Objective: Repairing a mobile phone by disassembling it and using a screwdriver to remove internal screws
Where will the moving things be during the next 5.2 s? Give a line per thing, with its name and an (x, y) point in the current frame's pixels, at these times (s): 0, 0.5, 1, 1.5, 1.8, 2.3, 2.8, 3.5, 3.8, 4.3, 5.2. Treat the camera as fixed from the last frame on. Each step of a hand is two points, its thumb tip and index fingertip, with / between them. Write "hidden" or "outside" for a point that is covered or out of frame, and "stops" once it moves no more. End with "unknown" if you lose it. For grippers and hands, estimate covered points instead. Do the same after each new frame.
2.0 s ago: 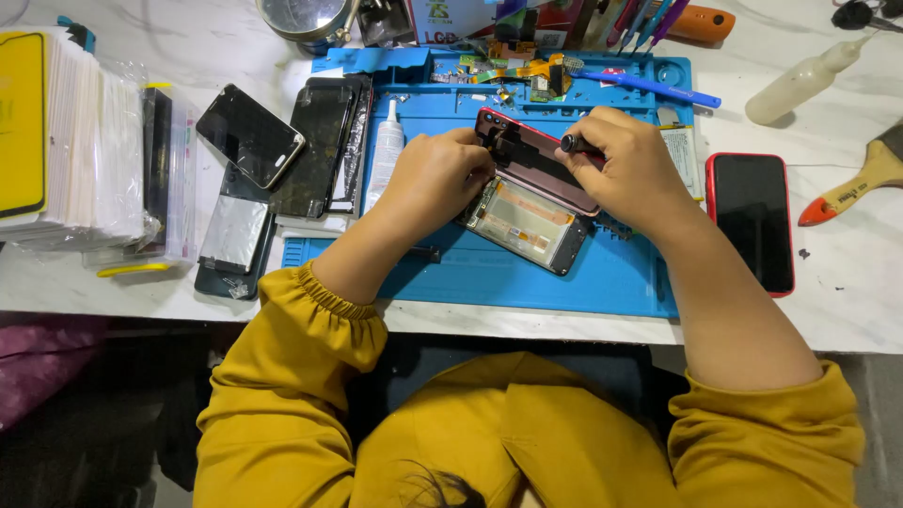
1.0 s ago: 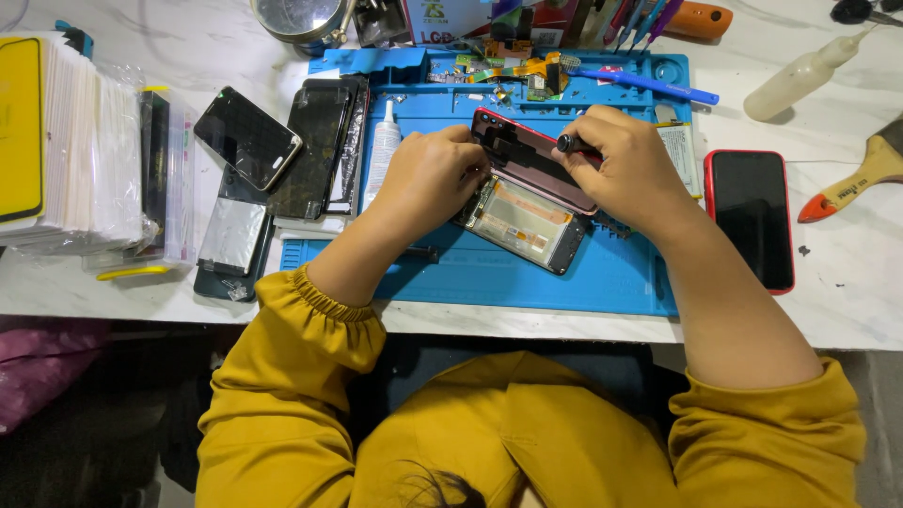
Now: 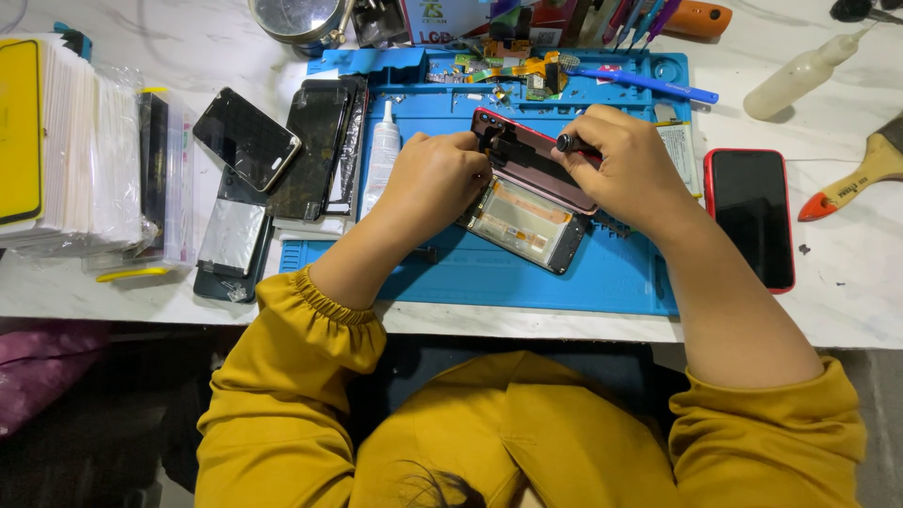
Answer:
left hand: (480, 181)/(479, 181) (480, 181)/(482, 181) (478, 178)/(487, 165) (485, 167)/(482, 170) (489, 167)/(483, 174) (489, 162)/(479, 170) (488, 166)/(479, 173) (484, 173)/(480, 173) stops

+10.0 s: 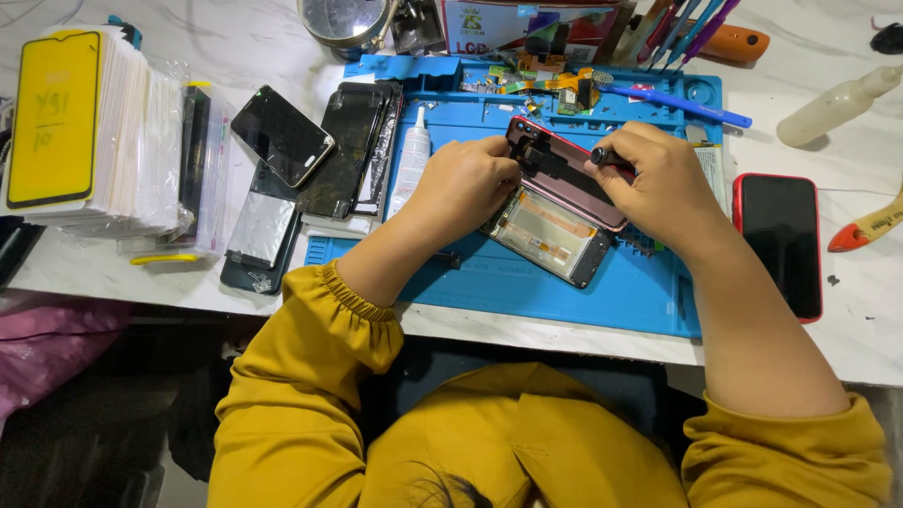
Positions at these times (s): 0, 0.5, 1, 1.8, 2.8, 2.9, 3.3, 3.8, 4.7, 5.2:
pink phone back cover: (566, 174) (566, 174) (565, 172) (563, 172) (563, 175) (563, 176) (563, 175) (562, 174) (612, 124) (606, 125)
gray precision screwdriver: (605, 157) (605, 157) (605, 157) (603, 155) (606, 159) (606, 158) (605, 159) (605, 158) (669, 104) (582, 176)
left hand: (509, 187)/(508, 186) (506, 187)/(509, 188) (506, 189)/(507, 188) (523, 180)/(515, 193) (507, 188)/(506, 186) (507, 190)/(506, 186) (506, 189)/(506, 188) (509, 189)/(513, 198) (497, 162)/(505, 148) (498, 201)/(486, 200)
right hand: (602, 165)/(595, 163) (603, 163)/(595, 162) (603, 164)/(595, 161) (600, 166)/(595, 164) (602, 162)/(596, 160) (602, 161)/(597, 161) (602, 163)/(596, 162) (601, 162)/(596, 162) (638, 130)/(663, 84) (594, 190)/(576, 141)

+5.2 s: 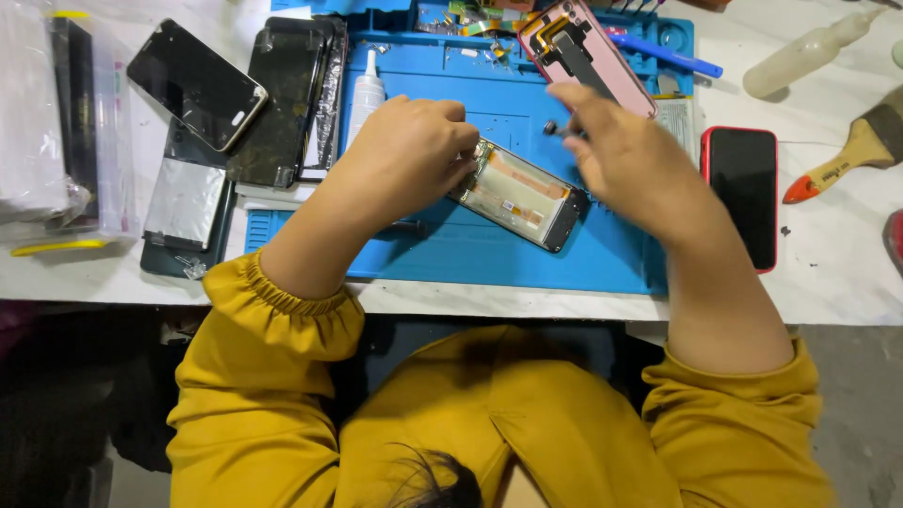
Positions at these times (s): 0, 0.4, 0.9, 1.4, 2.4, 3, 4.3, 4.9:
gray precision screwdriver: (560, 130) (582, 129) (607, 128) (607, 128) (569, 108) (562, 112) (612, 76) (600, 93)
opened phone chassis: (515, 193) (510, 190) (504, 187) (509, 194) (518, 212) stops
thin metal bracket strip: (599, 196) (599, 196) hidden hidden (519, 172) (517, 174) (546, 114) (538, 143)
left hand: (469, 160)/(454, 158) (455, 209)/(472, 126) (445, 164)/(443, 119) (456, 212)/(474, 142) (483, 178)/(497, 169) (490, 182)/(495, 183) (511, 123)/(486, 121) (511, 163)/(499, 155)
right hand: (572, 145)/(554, 89) (675, 127)/(672, 95) (596, 189)/(604, 175) (606, 177)/(611, 181) (534, 152)/(535, 153) (530, 160)/(528, 153) (579, 110)/(568, 110) (559, 121)/(557, 123)

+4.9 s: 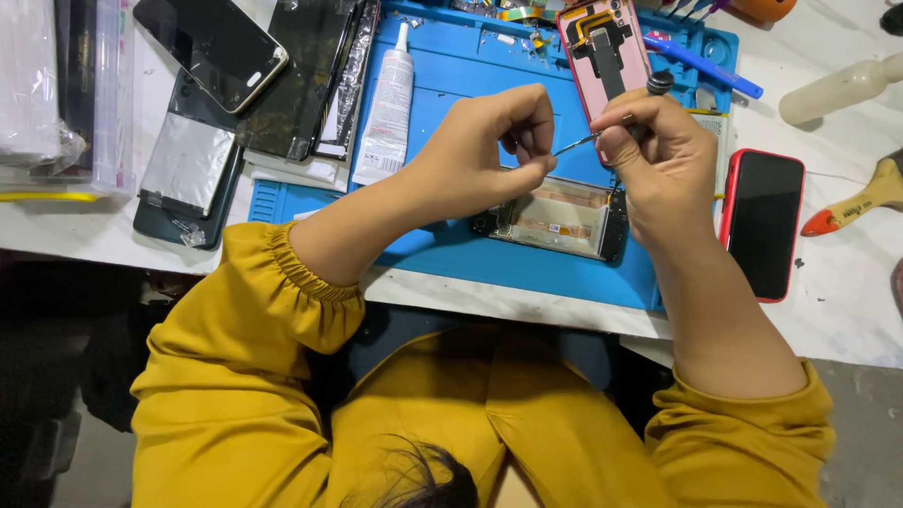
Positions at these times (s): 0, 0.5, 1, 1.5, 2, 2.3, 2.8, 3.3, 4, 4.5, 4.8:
gray precision screwdriver: (650, 102) (613, 125) (571, 133) (536, 178) (537, 198) (513, 217) (758, 97) (788, 86) (550, 153) (550, 165) (541, 182)
white phone battery: (717, 144) (717, 144) (717, 144) (717, 144) (717, 144) (717, 144) (700, 157) (720, 119) (551, 222) stops
thin metal bracket strip: (573, 145) (556, 155) (530, 151) (518, 121) (519, 120) (521, 125) (517, 121) (513, 121) (513, 135) stops
left hand: (546, 164)/(537, 154) (539, 167)/(533, 151) (500, 170)/(543, 151) (504, 134)/(527, 111) (501, 134)/(524, 113) (505, 134)/(528, 113) (498, 135)/(521, 114) (493, 132)/(520, 111) (498, 140)/(515, 127) stops
right hand: (603, 126)/(599, 128) (562, 146)/(562, 119) (555, 175)/(539, 146) (525, 197)/(540, 190) (535, 224)/(520, 216) (531, 230)/(534, 239) (668, 169)/(729, 128) (750, 99)/(787, 85) (552, 206)/(554, 176) (557, 212)/(560, 193) (560, 216)/(555, 205)

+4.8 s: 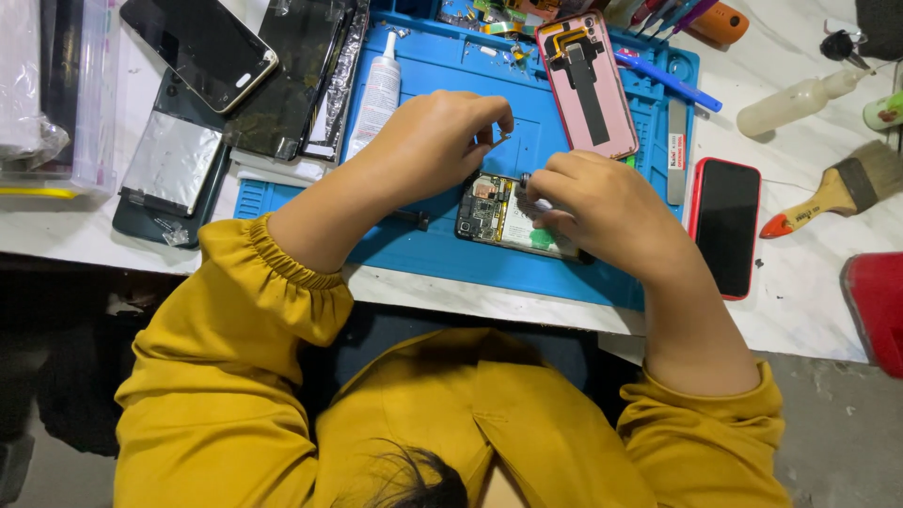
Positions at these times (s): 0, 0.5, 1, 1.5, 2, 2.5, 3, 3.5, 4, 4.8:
gray precision screwdriver: (526, 183) (521, 173) (513, 186) (492, 203) (549, 142) (550, 140) (560, 125) (606, 112) (576, 115) (608, 108)
thin metal bracket strip: (499, 141) (499, 141) (499, 139) (504, 154) (514, 178) (510, 187) (504, 199) stops
left hand: (485, 146)/(502, 133) (490, 146)/(503, 132) (487, 146)/(502, 131) (493, 151)/(507, 149) (503, 187)/(508, 174) (493, 184)/(503, 181) (497, 214)/(499, 181) (499, 214)/(504, 186) (499, 163)/(502, 148) (513, 160)/(521, 157)
right hand: (544, 216)/(540, 205) (546, 198)/(517, 195) (527, 209)/(522, 202) (522, 212)/(523, 229) (552, 173)/(546, 170) (557, 173)/(538, 161) (581, 159)/(550, 144) (582, 117)/(650, 71) (550, 140)/(598, 91) (570, 129)/(658, 75)

